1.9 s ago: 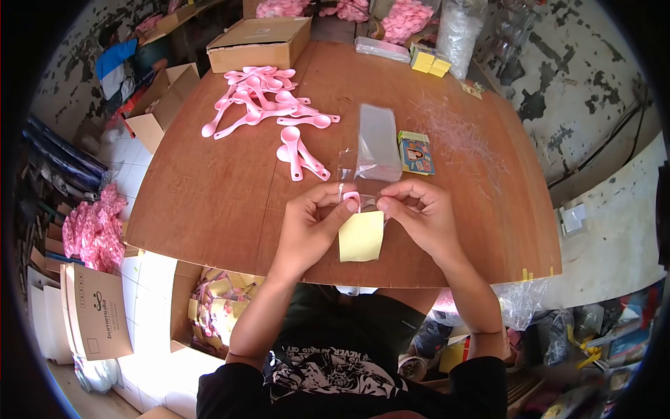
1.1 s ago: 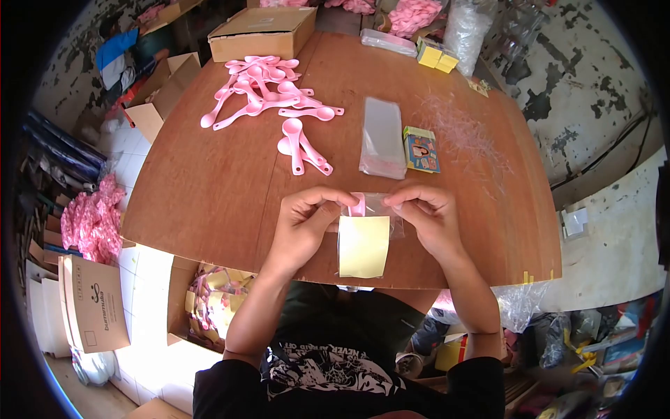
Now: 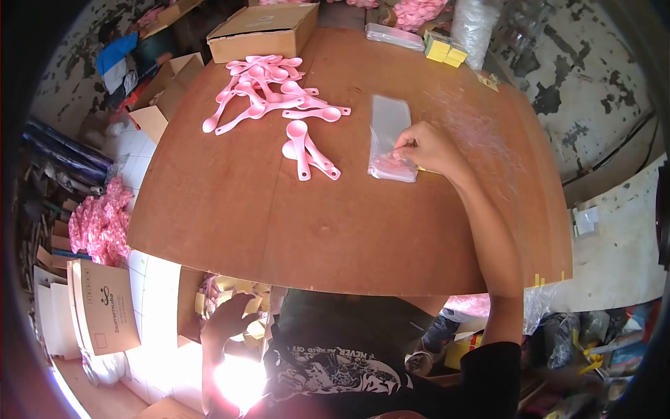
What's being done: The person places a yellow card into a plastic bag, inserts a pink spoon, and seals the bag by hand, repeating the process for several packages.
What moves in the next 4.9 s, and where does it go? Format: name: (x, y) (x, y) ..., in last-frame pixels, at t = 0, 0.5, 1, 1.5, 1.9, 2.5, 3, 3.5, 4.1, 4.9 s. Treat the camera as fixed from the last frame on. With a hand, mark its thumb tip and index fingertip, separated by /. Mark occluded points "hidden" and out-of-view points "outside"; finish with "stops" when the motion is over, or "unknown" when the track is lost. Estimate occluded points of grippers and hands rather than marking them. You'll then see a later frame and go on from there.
clear plastic bag: (390, 138) (390, 139) (391, 139) (384, 167) (374, 172) (368, 210) (363, 212) (362, 214) (355, 225) (349, 250)
yellow card with printed front: (436, 156) (436, 156) (436, 156) (436, 156) (437, 151) (455, 140) (434, 149) (437, 151) (457, 149) (411, 184)
left hand: (256, 313)/(252, 297) (371, 330)/(383, 319) (366, 202)/(368, 184) (381, 176)/(385, 154) (375, 164)/(373, 152) (376, 187)/(381, 181) (374, 192)/(377, 186) (373, 194)/(377, 186) (373, 197)/(375, 189) (382, 208)/(384, 203)
right hand: (397, 153)/(398, 146) (397, 154)/(401, 153) (393, 154)/(397, 153) (407, 173)/(411, 171) (441, 168)/(443, 158) (480, 135)/(483, 134) (459, 174)/(452, 164) (463, 169)/(459, 163) (486, 156)/(487, 148) (450, 165)/(446, 157)

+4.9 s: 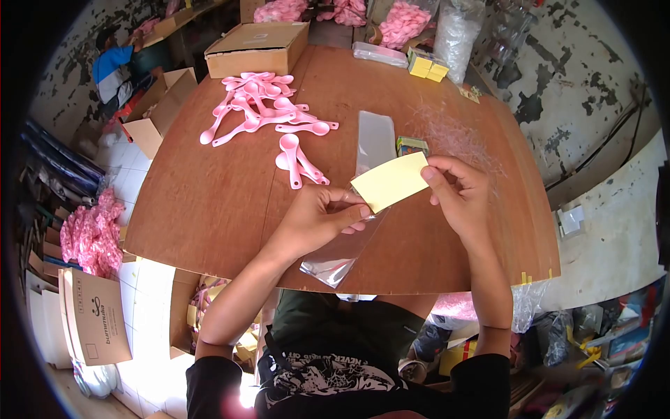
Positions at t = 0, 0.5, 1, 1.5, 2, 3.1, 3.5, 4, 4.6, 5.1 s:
clear plastic bag: (339, 247) (345, 254) (369, 222) (366, 212) (301, 240) (312, 245) (321, 249) (331, 245) (365, 200) (373, 245)
yellow card with printed front: (392, 182) (389, 208) (368, 228) (332, 249) (301, 266) (302, 271) (312, 276) (323, 270) (354, 217) (360, 272)
pink plastic spoon: (292, 159) (292, 159) (292, 159) (292, 159) (290, 157) (348, 186) (341, 214) (340, 212) (364, 187) hidden
left hand: (368, 207)/(370, 204) (383, 217)/(382, 213) (387, 205)/(390, 193) (380, 230)/(380, 189) (306, 242)/(295, 209) (319, 252)/(317, 213) (331, 250)/(332, 221) (322, 215)/(335, 218) (329, 218)/(325, 191) (367, 213)/(363, 185)
right hand: (426, 166)/(423, 161) (417, 186)/(413, 180) (396, 211)/(389, 199) (370, 229)/(358, 223) (286, 166)/(304, 165) (368, 171)/(362, 170) (360, 196)/(354, 190) (348, 186)/(352, 160) (383, 163)/(383, 139) (389, 189)/(384, 169)

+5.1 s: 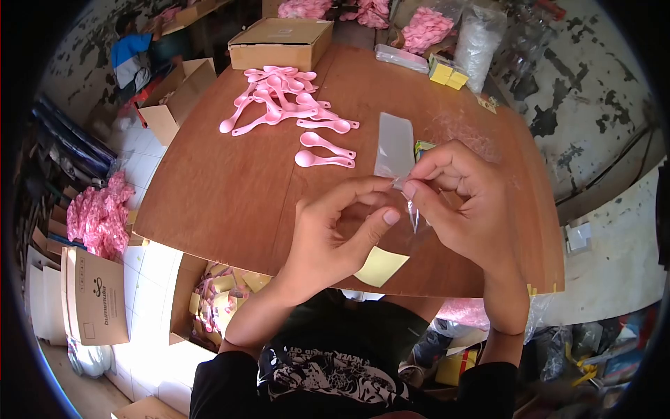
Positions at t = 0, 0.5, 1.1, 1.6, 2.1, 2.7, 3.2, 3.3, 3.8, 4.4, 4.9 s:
clear plastic bag: (394, 241) (381, 253) (397, 253) (395, 230) (383, 227) (379, 248) (377, 252) (375, 251) hidden hidden hidden
yellow card with printed front: (380, 266) (367, 278) (382, 284) (383, 253) (381, 244) (378, 257) (375, 260) (374, 259) hidden hidden hidden
left hand: (390, 209)/(388, 182) (379, 212)/(386, 198) (385, 246)/(394, 220) (384, 223)/(383, 196) (380, 219)/(384, 199) (359, 208)/(371, 199) (349, 211)/(364, 213) (354, 217)/(365, 213) (292, 315)/(302, 303) (317, 330)/(321, 315) (373, 220)/(378, 204)
right hand: (413, 189)/(410, 169) (406, 202)/(401, 190) (484, 189)/(482, 188) (496, 163)/(501, 151) (401, 213)/(396, 205) (410, 217)/(401, 214) (410, 229)/(400, 224) (403, 235)/(399, 226) (408, 199)/(405, 188) (397, 167)/(401, 163) (399, 163)/(400, 168)

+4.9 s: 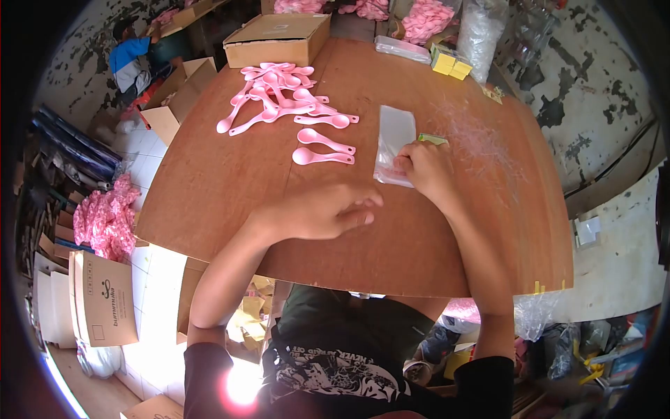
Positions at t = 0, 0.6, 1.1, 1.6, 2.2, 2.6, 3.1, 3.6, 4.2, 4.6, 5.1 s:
clear plastic bag: (396, 145) (401, 129) (365, 145) (358, 145) (366, 186) (375, 190) (373, 192) (360, 241) (345, 184) (354, 203) (367, 205)
yellow card with printed front: hidden hidden (434, 156) (440, 148) (409, 169) (378, 192) (360, 216) (342, 248) (343, 196) (347, 211) (357, 218)
pink plastic spoon: (323, 140) (323, 140) (323, 140) (323, 140) (323, 140) (323, 140) (323, 140) (315, 139) (422, 98) (430, 145) (397, 170)
left hand: (371, 220)/(377, 203) (386, 195)/(392, 166) (377, 157)/(378, 147) (362, 139)/(363, 125) (387, 185)/(394, 169) (399, 176)/(410, 159) (402, 178)/(410, 153) (370, 256)/(391, 237) (372, 180)/(372, 156) (376, 203)/(381, 173) (386, 173)/(387, 180)
right hand: (400, 158)/(402, 163) (414, 139)/(415, 145) (433, 167)/(434, 159) (450, 154)/(451, 147) (438, 152)/(434, 147) (409, 184)/(407, 173) (399, 196)/(393, 187) (336, 141)/(337, 132) (435, 113)/(431, 100) (452, 129)/(449, 119) (413, 148)/(415, 138)

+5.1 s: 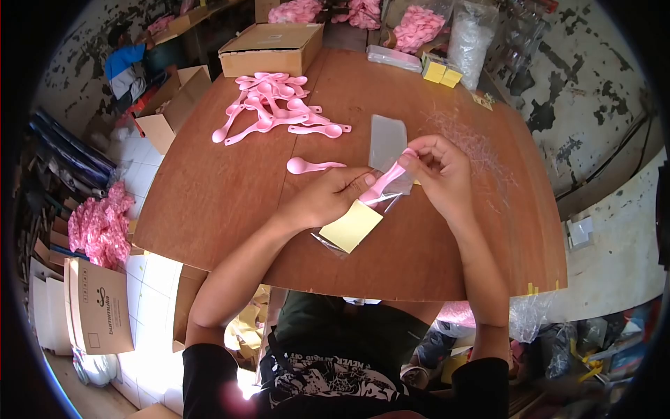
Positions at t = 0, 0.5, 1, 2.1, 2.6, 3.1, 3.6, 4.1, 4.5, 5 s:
clear plastic bag: (360, 212) (421, 144) (371, 237) (372, 235) (379, 200) (385, 196) (376, 209) (375, 212) (373, 214) (368, 222)
yellow card with printed front: (351, 225) (411, 157) (359, 257) (360, 246) (371, 223) (377, 224) (373, 215) (374, 216) (372, 219) (367, 227)
pink plastic spoon: (387, 178) (429, 151) (390, 233) (393, 236) (396, 201) (399, 200) (393, 188) (392, 188) (389, 189) (385, 192)
left hand: (377, 181)/(378, 188) (368, 162)/(369, 138) (378, 180)/(388, 173) (379, 205)/(395, 189) (372, 174)/(382, 159) (371, 170)/(380, 156) (366, 179)/(369, 172) (358, 182)/(369, 178) (363, 187)/(367, 180) (367, 218)/(367, 191)
right hand: (403, 157)/(406, 147) (450, 116)/(444, 107) (403, 177)/(395, 168) (416, 185)/(421, 185) (499, 176)/(500, 174) (408, 196)/(401, 186) (402, 185)/(396, 180) (407, 188)/(397, 187) (399, 197)/(394, 188) (387, 213)/(390, 193)

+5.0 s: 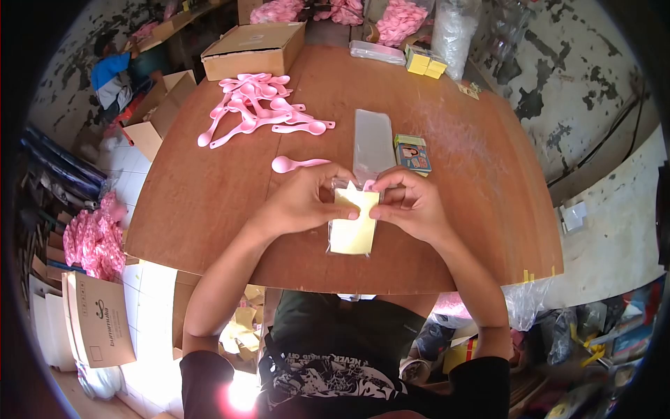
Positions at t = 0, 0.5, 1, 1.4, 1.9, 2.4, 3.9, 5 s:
clear plastic bag: (373, 141) (373, 148) (374, 148) (367, 166) (346, 142) (343, 152) (380, 199) (378, 195)
yellow card with printed front: (412, 154) (412, 154) (412, 154) (412, 154) (411, 153) (411, 153) (413, 176) (376, 201)
left hand: (352, 213)/(351, 186) (239, 319)/(236, 300) (346, 301)/(350, 295) (346, 171)/(357, 159) (335, 156)/(331, 142) (334, 158)/(340, 141) (376, 194)/(381, 171) (393, 176)/(395, 167)
right hand: (372, 207)/(375, 187) (384, 163)/(386, 158) (381, 164)/(384, 163) (378, 192)/(379, 191) (418, 171)/(420, 162) (417, 167)/(418, 160) (436, 158)/(430, 158) (405, 186)/(394, 176)

